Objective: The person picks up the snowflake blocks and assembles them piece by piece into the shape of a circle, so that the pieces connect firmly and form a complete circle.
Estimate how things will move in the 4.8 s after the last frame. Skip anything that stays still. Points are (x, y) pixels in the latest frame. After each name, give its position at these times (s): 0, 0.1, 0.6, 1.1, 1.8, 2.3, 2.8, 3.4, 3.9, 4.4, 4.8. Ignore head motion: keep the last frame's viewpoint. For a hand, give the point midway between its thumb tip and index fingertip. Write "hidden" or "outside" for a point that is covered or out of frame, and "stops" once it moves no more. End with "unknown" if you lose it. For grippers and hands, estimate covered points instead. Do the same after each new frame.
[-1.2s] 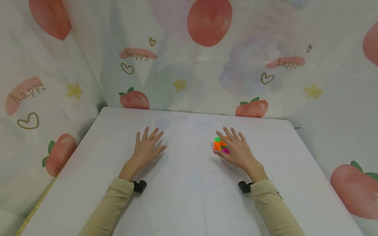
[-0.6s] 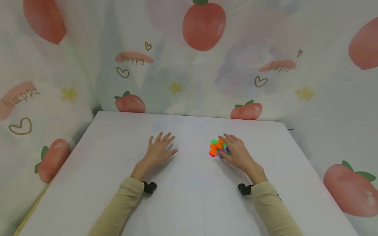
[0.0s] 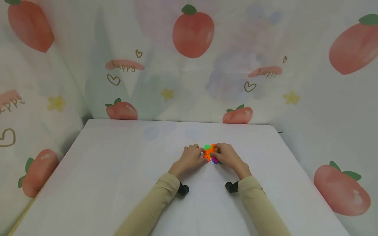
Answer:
orange snowflake block: (207, 157) (207, 157) (207, 152) (183, 152) (183, 154) (182, 156) stops
orange snowflake block: (211, 151) (212, 152) (210, 151) (191, 149) (189, 152) (188, 154) (187, 156) (184, 156) (183, 155) stops
left hand: (212, 157) (214, 157) (211, 153) (190, 151) (189, 154) (190, 156) (190, 152) (191, 156) (189, 155) stops
right hand: (219, 151) (218, 151) (218, 150) (200, 147) (197, 150) (196, 152) (195, 153) (200, 151) (221, 149) (226, 159) (223, 158)

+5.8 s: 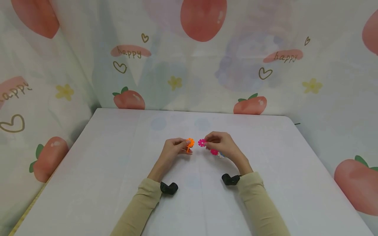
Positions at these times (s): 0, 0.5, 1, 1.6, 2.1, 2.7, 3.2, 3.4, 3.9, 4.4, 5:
orange snowflake block: (188, 149) (187, 147) (186, 147) (187, 144) (184, 146) (181, 150) (181, 152) (183, 156) (186, 152) (185, 152) (181, 152)
orange snowflake block: (191, 143) (189, 141) (189, 141) (189, 139) (187, 142) (185, 145) (185, 148) (187, 151) (187, 146) stops
pink snowflake block: (202, 142) (196, 142) (195, 141) (194, 139) (200, 136) (192, 142) (191, 145) (190, 147) (190, 140) stops
right hand: (212, 143) (205, 142) (204, 143) (204, 142) (209, 137) (202, 143) (201, 145) (200, 145) (219, 135) (221, 143) (217, 142)

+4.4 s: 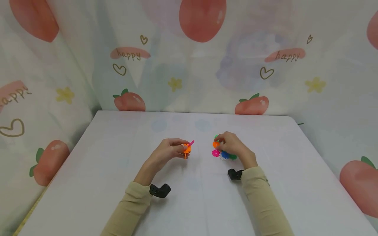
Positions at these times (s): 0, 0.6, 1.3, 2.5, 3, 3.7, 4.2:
orange snowflake block: (185, 155) (182, 154) (181, 155) (184, 163) (187, 166) (186, 164) (184, 164)
orange snowflake block: (187, 149) (185, 149) (184, 150) (183, 157) stops
pink snowflake block: (191, 143) (189, 143) (188, 144) (186, 151) stops
orange snowflake block: (216, 144) (213, 142) (195, 142) (190, 146) (189, 145) stops
purple snowflake block: (235, 149) (235, 149) (235, 149) (235, 149) (235, 149) (235, 148) (221, 141)
right hand: (222, 144) (218, 143) (203, 141) (211, 138) (236, 138) (242, 148) (229, 142)

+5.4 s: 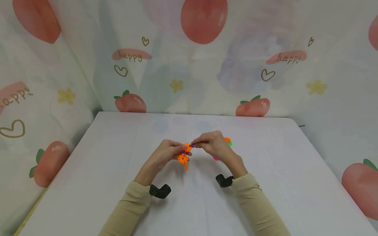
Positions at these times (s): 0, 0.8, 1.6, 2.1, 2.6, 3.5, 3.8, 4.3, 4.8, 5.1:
orange snowflake block: (186, 167) (188, 169) (188, 165) (185, 166) (185, 170) (194, 183) stops
orange snowflake block: (183, 159) (183, 162) (182, 159) (181, 160) (182, 163) (188, 177) stops
pink snowflake block: (185, 152) (184, 155) (183, 152) (182, 153) (183, 156) (187, 170) (185, 169) stops
orange snowflake block: (188, 147) (185, 150) (183, 146) (184, 147) (186, 150) (186, 162) (183, 161) stops
purple snowflake block: (193, 146) (190, 145) (188, 142) (189, 143) (191, 146) (190, 157) (188, 155) stops
pink snowflake block: (216, 159) (216, 159) (212, 154) (200, 144) (197, 145) (196, 152) (192, 150) stops
dark green snowflake block: (227, 153) (227, 153) (227, 153) (227, 153) (227, 153) (227, 153) (227, 153) (227, 153) (225, 152) (222, 146)
right hand: (200, 145) (207, 144) (220, 154) (207, 143) (204, 143) (202, 147) (216, 140) (232, 147) (232, 151) (230, 145)

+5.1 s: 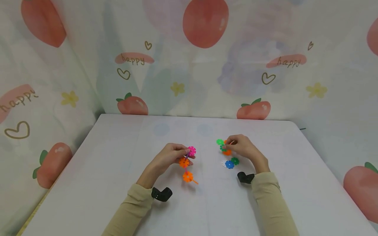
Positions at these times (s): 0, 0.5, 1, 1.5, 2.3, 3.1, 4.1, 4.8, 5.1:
orange snowflake block: (195, 182) (196, 179) (196, 178) (196, 178) (205, 177) (203, 175) (203, 175) (203, 175) (203, 178)
orange snowflake block: (188, 177) (188, 175) (189, 174) (188, 175) (199, 177) (196, 175) (196, 175) (196, 176) (196, 179)
pink snowflake block: (186, 170) (187, 168) (187, 166) (186, 167) (194, 173) (191, 172) (191, 173) (190, 174) (191, 176)
orange snowflake block: (184, 162) (184, 161) (184, 160) (183, 161) (189, 169) (186, 168) (185, 169) stops
purple snowflake block: (188, 156) (187, 155) (187, 154) (186, 155) (189, 161) (186, 160) (185, 162) (184, 164) (185, 167)
pink snowflake block: (192, 151) (191, 150) (190, 149) (189, 150) (188, 154) (184, 153) (185, 158) (186, 160) (186, 161)
dark green snowflake block: (223, 148) (207, 144) (197, 147) (194, 148) (190, 149) (188, 149) (189, 151) (190, 153) (190, 155)
orange snowflake block: (227, 153) (227, 153) hidden hidden hidden (226, 152) (207, 146) (196, 149) (194, 152)
right hand: (231, 147) (214, 145) (205, 147) (202, 149) (207, 144) (232, 151) (213, 145) (202, 148) (199, 150)

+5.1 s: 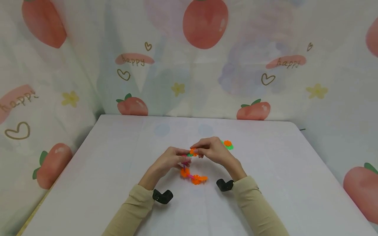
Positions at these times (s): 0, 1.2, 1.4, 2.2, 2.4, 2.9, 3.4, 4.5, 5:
purple snowflake block: (184, 167) (183, 168) (183, 168) (183, 169) (183, 169) (183, 169) (184, 170) (178, 173) (178, 173)
pink snowflake block: (185, 162) (181, 161) (181, 162) (181, 162) (181, 162) (180, 162) (181, 163) (176, 165) (175, 166)
dark green snowflake block: (190, 155) (185, 157) (185, 157) (185, 157) (185, 157) (183, 157) (184, 157) (178, 159) (179, 160)
orange snowflake block: (194, 152) (188, 151) (188, 150) (188, 151) (188, 151) (187, 152) (187, 151) (183, 155) (181, 155)
orange snowflake block: (228, 143) (228, 143) (228, 143) (226, 148) (219, 148) (199, 149) (193, 150) (187, 152) (188, 153)
right hand: (199, 150) (230, 139) (231, 141) (231, 147) (226, 146) (208, 149) (201, 151) (217, 141) (228, 144)

